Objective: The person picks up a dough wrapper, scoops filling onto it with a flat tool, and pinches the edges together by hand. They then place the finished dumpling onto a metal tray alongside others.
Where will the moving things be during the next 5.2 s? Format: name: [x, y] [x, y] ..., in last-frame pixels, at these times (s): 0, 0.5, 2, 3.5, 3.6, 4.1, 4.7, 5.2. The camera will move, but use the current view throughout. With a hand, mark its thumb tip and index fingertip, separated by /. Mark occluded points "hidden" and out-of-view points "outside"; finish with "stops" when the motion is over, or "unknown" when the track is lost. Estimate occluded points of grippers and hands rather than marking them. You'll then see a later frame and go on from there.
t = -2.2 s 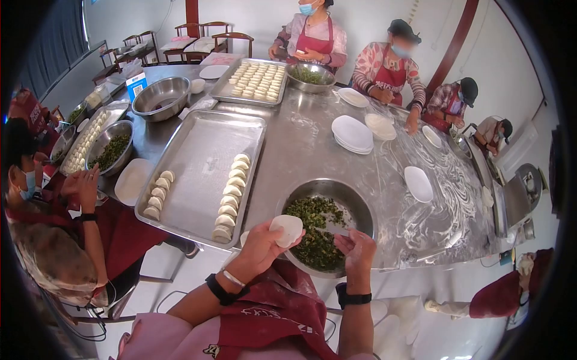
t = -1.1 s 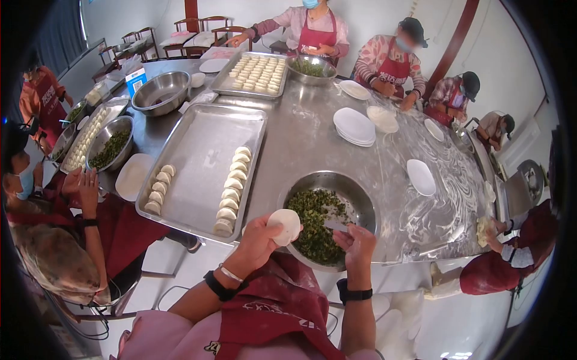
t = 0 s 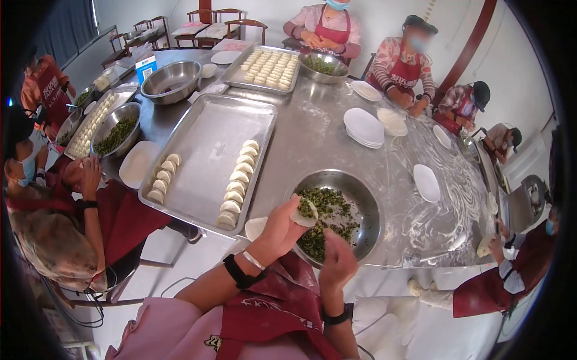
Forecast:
round white dumpling wrapper: [305, 212] [302, 221] [298, 231] [296, 226] [294, 226] [307, 238] [314, 245] [321, 231]
flat metal filling spatula: [321, 226] [339, 235] [325, 236] [321, 245] [332, 247] hidden hidden hidden
left hand: [297, 196]/[311, 196] [292, 206]/[309, 207] [285, 213]/[306, 215] [283, 210]/[303, 212] [280, 210]/[302, 211] [299, 226]/[316, 222] [316, 248]/[324, 232] [313, 235]/[317, 218]
right hand: [331, 241]/[332, 234] [356, 246]/[354, 238] [355, 242]/[350, 238] [333, 263]/[332, 260] [342, 264]/[342, 260] [312, 261]/[317, 250] [324, 240]/[327, 232] [324, 243]/[334, 229]

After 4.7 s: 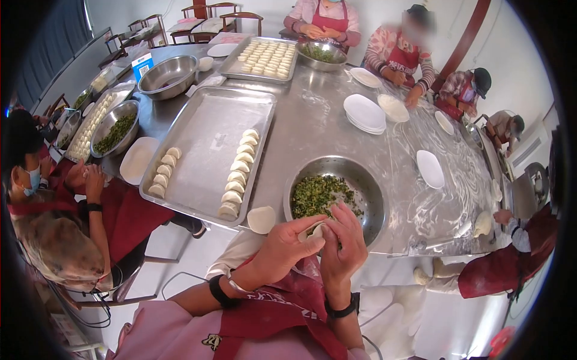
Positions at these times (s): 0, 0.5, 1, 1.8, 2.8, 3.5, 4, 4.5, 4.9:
round white dumpling wrapper: [316, 232] [324, 218] [330, 227] [325, 236] [325, 244] [342, 244] [339, 245] [316, 240] [317, 240]
left hand: [319, 236]/[326, 218] [315, 222]/[319, 204] [325, 234]/[330, 215] [323, 242]/[330, 226] [327, 251]/[338, 220] [342, 253]/[351, 229] [341, 248]/[344, 229] [316, 248]/[321, 235] [315, 240]/[328, 228]
right hand: [326, 227]/[330, 218] [327, 230]/[337, 215] [337, 232]/[343, 224] [327, 240]/[335, 234] [333, 250]/[337, 239] [347, 248]/[352, 241] [399, 246]/[404, 238] [376, 234]/[384, 225] [377, 231]/[386, 224]

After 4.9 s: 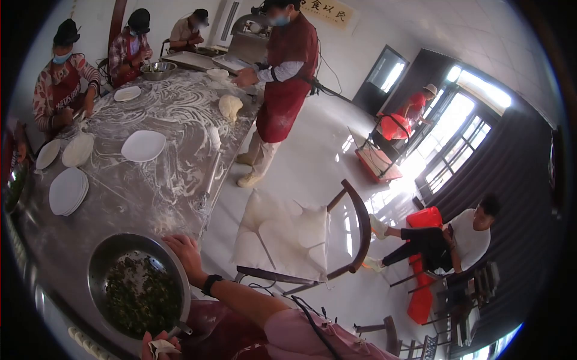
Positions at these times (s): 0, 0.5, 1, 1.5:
round white dumpling wrapper: [163, 348] [186, 340] [201, 329] [209, 331]
left hand: [163, 352]/[151, 331] [183, 343]/[173, 323] [204, 335]/[191, 316] [209, 337]/[192, 315]
right hand: [168, 254]/[164, 241] [168, 253]/[165, 240] [173, 252]/[168, 240] [202, 250]/[195, 247]

